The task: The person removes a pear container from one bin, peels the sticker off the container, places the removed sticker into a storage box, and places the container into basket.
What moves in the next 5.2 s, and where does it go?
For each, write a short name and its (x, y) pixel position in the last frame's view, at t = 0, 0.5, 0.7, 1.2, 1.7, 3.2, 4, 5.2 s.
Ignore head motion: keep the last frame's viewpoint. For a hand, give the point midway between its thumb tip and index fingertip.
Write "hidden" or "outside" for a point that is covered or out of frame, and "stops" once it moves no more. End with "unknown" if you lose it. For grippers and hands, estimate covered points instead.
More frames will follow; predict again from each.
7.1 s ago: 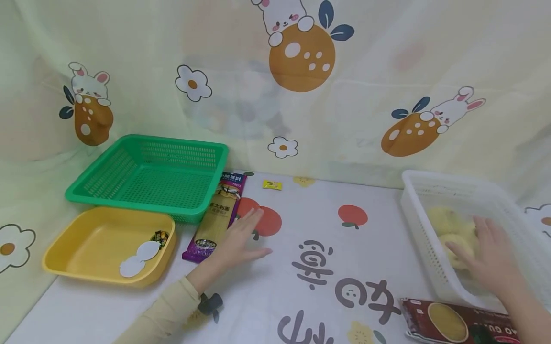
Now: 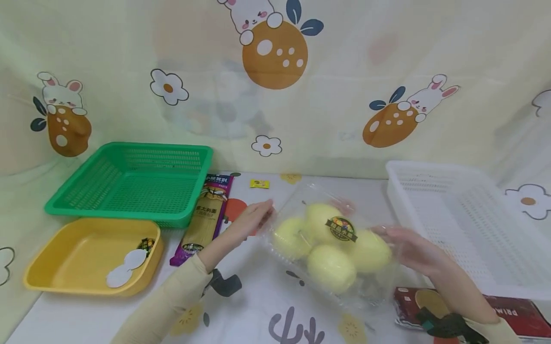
clear plastic container of pears: (333, 247) (312, 260) (310, 262) (302, 257) (302, 256) stops
round fruit label sticker: (342, 228) (319, 244) (317, 246) (304, 242) stops
left hand: (283, 207) (268, 235) (266, 241) (262, 244) (262, 246) (260, 247) (258, 274) (259, 267)

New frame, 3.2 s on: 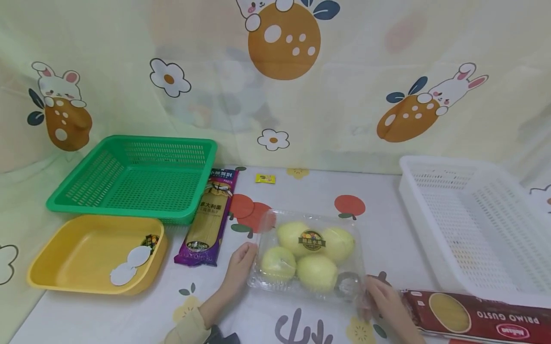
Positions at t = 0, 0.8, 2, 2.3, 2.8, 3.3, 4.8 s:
left hand: (266, 247) (264, 277) (265, 268) stops
right hand: (367, 279) (368, 299) (366, 266) (353, 260) (334, 250) (314, 242) (313, 241)

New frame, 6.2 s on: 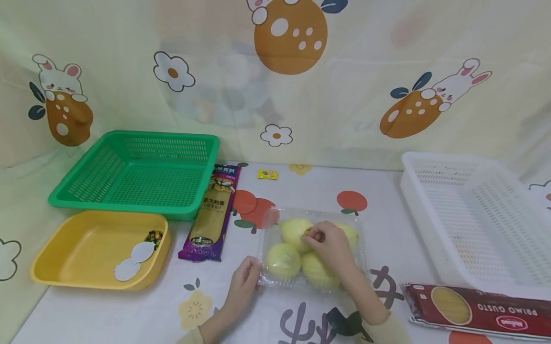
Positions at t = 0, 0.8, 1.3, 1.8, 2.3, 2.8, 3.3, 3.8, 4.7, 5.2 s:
round fruit label sticker: (313, 234) (314, 236) (314, 234) (316, 237) (317, 237) (318, 234) (315, 235) (321, 233) (330, 231) (335, 231)
right hand: (314, 237) (312, 238) (316, 236) (313, 237) (316, 235) (320, 233) (323, 233) (334, 228) (346, 227) (353, 225)

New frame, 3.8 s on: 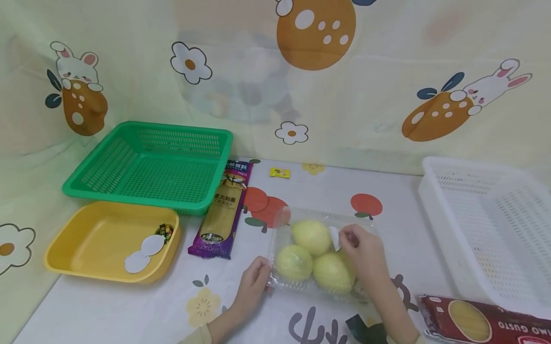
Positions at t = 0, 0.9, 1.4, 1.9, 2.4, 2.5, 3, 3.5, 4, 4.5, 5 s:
round fruit label sticker: (335, 238) (345, 236) (350, 237) (335, 237) (298, 239) (283, 243) (236, 252) (178, 252) (140, 248) (121, 248) (125, 240)
right hand: (349, 233) (362, 233) (370, 232) (357, 234) (321, 237) (306, 239) (261, 247) (208, 245) (170, 242) (149, 245) (151, 241)

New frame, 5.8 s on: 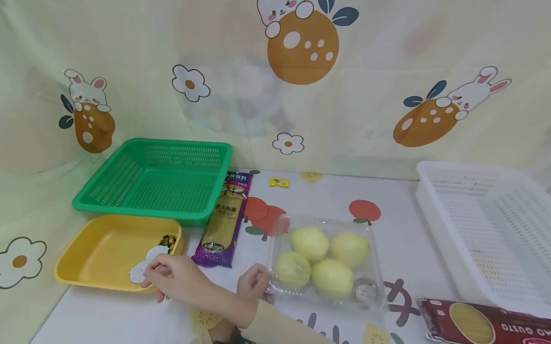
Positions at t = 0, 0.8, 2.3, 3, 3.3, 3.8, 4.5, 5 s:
round fruit label sticker: (142, 257) (153, 265) stops
left hand: (280, 272) (279, 272) (278, 270) (278, 268) (279, 268) (278, 275) (282, 260) (278, 254)
right hand: (159, 272) (262, 271) (392, 250) (383, 261) (380, 265) (381, 266) (383, 274) (385, 265)

